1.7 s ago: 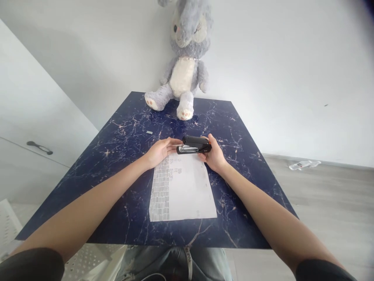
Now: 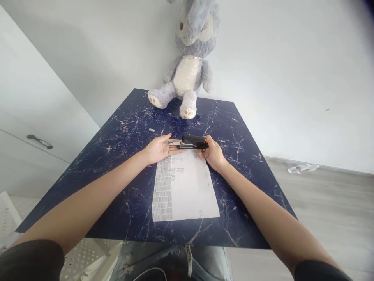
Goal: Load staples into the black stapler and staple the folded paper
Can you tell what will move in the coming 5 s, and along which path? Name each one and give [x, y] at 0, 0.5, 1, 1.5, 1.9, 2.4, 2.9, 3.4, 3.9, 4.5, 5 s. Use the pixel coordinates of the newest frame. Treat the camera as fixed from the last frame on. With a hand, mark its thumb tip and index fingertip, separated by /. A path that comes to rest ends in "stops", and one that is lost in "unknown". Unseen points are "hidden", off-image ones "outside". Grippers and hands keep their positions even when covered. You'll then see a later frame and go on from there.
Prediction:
black stapler: [193, 142] [190, 143] [191, 142] [192, 142] [201, 131] [185, 158] [184, 160] [181, 165] stops
small silver staple strip: hidden hidden hidden hidden [175, 140] [168, 132] [178, 141] [189, 150] [188, 150] [190, 147] [193, 146]
left hand: [172, 134]/[182, 141] [171, 133]/[179, 138] [171, 136]/[177, 137] [173, 138]/[178, 137] [173, 140]/[179, 137] [168, 130]/[169, 130] [175, 135]/[175, 134] [180, 145]/[186, 143] [180, 153]/[193, 145] [180, 149]/[189, 142] [178, 143]/[184, 142]
right hand: [206, 134]/[202, 140] [207, 135]/[201, 137] [205, 140]/[202, 138] [206, 140]/[205, 138] [206, 141]/[212, 132] [195, 163]/[195, 150] [192, 160]/[191, 155] [191, 155]/[191, 149] [191, 152]/[190, 149] [194, 149]/[193, 147] [195, 148]/[194, 146]

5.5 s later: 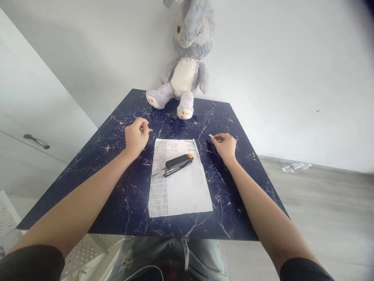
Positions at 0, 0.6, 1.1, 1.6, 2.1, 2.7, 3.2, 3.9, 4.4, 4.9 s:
black stapler: [178, 164] [178, 165] [185, 151] [186, 149] [187, 148] [188, 148] [187, 148] [198, 142] [200, 143] [196, 147]
small silver staple strip: [150, 130] [153, 132] [160, 135] [167, 139] [168, 146] [167, 146] [166, 146] hidden hidden hidden
left hand: [148, 125]/[152, 125] [152, 132]/[156, 131] [164, 135]/[173, 134] [172, 139]/[174, 136] [176, 148]/[176, 145] [176, 150]/[176, 148] [175, 151]/[175, 148] [175, 147]/[183, 144] [177, 149]/[181, 149] [179, 154]/[178, 154]
right hand: [212, 137]/[214, 138] [182, 167]/[179, 157] [187, 154]/[189, 147] [188, 153]/[190, 146] [189, 152]/[191, 147] [189, 152]/[191, 147] [189, 153]/[191, 147] [197, 144]/[200, 139] [200, 142]/[202, 139] [195, 148]/[199, 142]

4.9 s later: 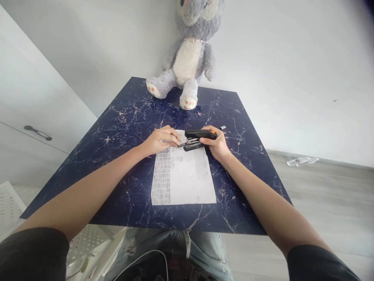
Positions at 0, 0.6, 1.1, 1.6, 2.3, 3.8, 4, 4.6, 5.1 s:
black stapler: [199, 139] [197, 139] [195, 141] [193, 141] [191, 140] [191, 140] [190, 140] [189, 140] [209, 129]
left hand: [181, 146]/[180, 146] [179, 146]/[179, 147] [179, 145]/[179, 148] [179, 144]/[178, 147] [178, 141]/[177, 144] [178, 140]/[175, 142] [178, 139]/[174, 142] [177, 138]/[173, 143] [179, 149]/[188, 143]
right hand: [199, 140]/[202, 133] [197, 141]/[200, 134] [197, 141]/[197, 134] [197, 142]/[195, 134] [196, 142]/[194, 134] [197, 141]/[193, 134] [197, 142]/[192, 134] [194, 144]/[191, 134] [211, 128]/[212, 125]

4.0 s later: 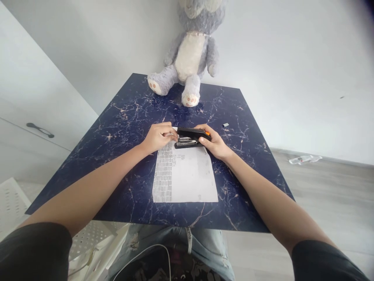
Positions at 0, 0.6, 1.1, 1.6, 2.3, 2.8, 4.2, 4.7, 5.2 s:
black stapler: [193, 137] [192, 137] [212, 126] [207, 129] [207, 136] [207, 137] [209, 140] [212, 135] [219, 133]
left hand: [180, 136]/[176, 139] [179, 136]/[175, 140] [181, 147]/[190, 140] [184, 152]/[195, 145] [183, 153]/[197, 147] [186, 156]/[200, 149] [191, 157]/[197, 153] [191, 157]/[201, 149] [189, 157]/[199, 145]
right hand: [200, 139]/[195, 131] [197, 141]/[193, 132] [213, 125]/[214, 122] [210, 128]/[210, 123] [203, 137]/[202, 131] [201, 135]/[199, 133] [195, 136]/[197, 139] [213, 125]/[210, 132] [219, 125]/[217, 133]

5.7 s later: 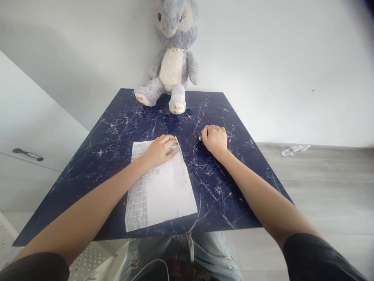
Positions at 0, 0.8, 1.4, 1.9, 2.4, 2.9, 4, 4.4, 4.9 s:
black stapler: [209, 137] [208, 137] [208, 138] [208, 136] [190, 149] [175, 166] [229, 163] [203, 163] [141, 159]
folded printed paper: [159, 184] [160, 184] [160, 183] [167, 174] [167, 174] [168, 174] [221, 167] [196, 170] [121, 169]
left hand: [177, 150]/[178, 144] [177, 152]/[179, 142] [177, 153]/[182, 153] [176, 157]/[183, 142] [173, 152]/[182, 142] [159, 134]/[166, 132] [156, 146]/[149, 148] [132, 124]/[126, 134] [46, 126]/[52, 137]
right hand: [206, 129]/[205, 137] [205, 129]/[204, 136] [206, 129]/[204, 137] [201, 130]/[205, 136] [182, 144]/[185, 147] [160, 167]/[165, 167] [228, 158]/[229, 165] [196, 160]/[200, 165] [121, 157]/[130, 157]

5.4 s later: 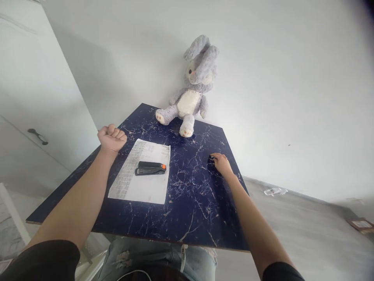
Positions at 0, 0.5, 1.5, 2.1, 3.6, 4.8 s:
black stapler: [150, 169] [150, 169] [162, 171] [198, 164] [189, 173] [194, 163]
folded printed paper: [143, 172] [143, 172] [143, 172] [178, 180] [181, 179] [181, 179]
small silver staple strip: [212, 157] [166, 142] [157, 138] stops
left hand: [111, 124]/[107, 135] [123, 128]/[115, 136] [132, 139]/[125, 142] [177, 156]/[178, 152] [178, 155]/[166, 158] [186, 163]/[186, 159]
right hand: [215, 159]/[210, 157] [169, 142]/[167, 142] [163, 176]/[164, 173] [195, 167]/[198, 167] [199, 165]/[201, 169] [192, 167]/[190, 157]

